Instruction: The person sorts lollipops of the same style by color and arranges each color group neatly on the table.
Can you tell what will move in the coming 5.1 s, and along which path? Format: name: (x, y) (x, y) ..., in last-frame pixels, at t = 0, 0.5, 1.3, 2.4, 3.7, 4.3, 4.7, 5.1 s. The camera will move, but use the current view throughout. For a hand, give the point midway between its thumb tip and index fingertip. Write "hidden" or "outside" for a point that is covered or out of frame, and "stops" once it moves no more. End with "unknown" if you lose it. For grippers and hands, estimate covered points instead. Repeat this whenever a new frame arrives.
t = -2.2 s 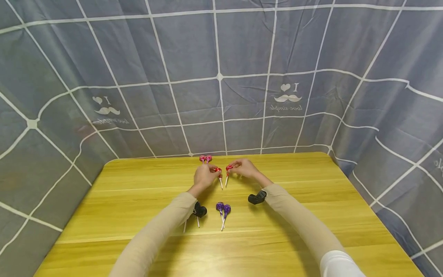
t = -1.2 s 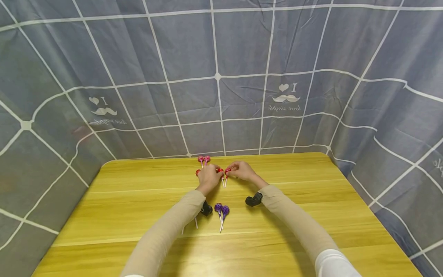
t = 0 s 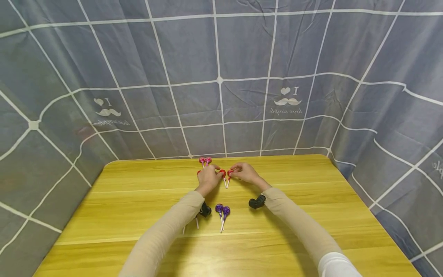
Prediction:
purple lollipop: (195, 210) (195, 210) (195, 210) (195, 210) (197, 200) (198, 194) stops
purple lollipop: (219, 210) (219, 210) (219, 210) (219, 210) (215, 201) (209, 194) stops
left hand: (220, 171) (218, 171) (206, 180) (193, 201) (196, 198) (196, 192) stops
right hand: (229, 173) (231, 171) (232, 179) (219, 201) (211, 198) (206, 191) stops

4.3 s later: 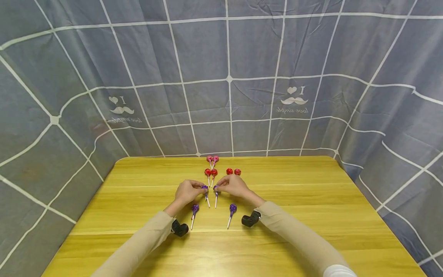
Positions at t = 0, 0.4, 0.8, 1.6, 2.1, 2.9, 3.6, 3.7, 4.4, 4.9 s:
left hand: (203, 189) (205, 189) (205, 189) (204, 190) (197, 192) (192, 204) (193, 208) stops
right hand: (213, 188) (212, 188) (211, 189) (213, 188) (223, 187) (234, 201) (232, 207) (231, 208) stops

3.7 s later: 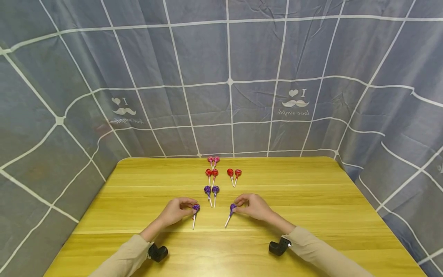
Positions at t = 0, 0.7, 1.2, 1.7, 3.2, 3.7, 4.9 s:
purple lollipop: (197, 209) (197, 210) (197, 210) (197, 209) (223, 196) (230, 191) (233, 191)
purple lollipop: (233, 209) (233, 209) (234, 209) (234, 209) (248, 195) (244, 190) (238, 190)
left hand: (194, 207) (196, 209) (195, 208) (195, 209) (221, 194) (229, 189) (231, 189)
right hand: (231, 208) (230, 210) (230, 210) (231, 210) (245, 194) (243, 188) (236, 189)

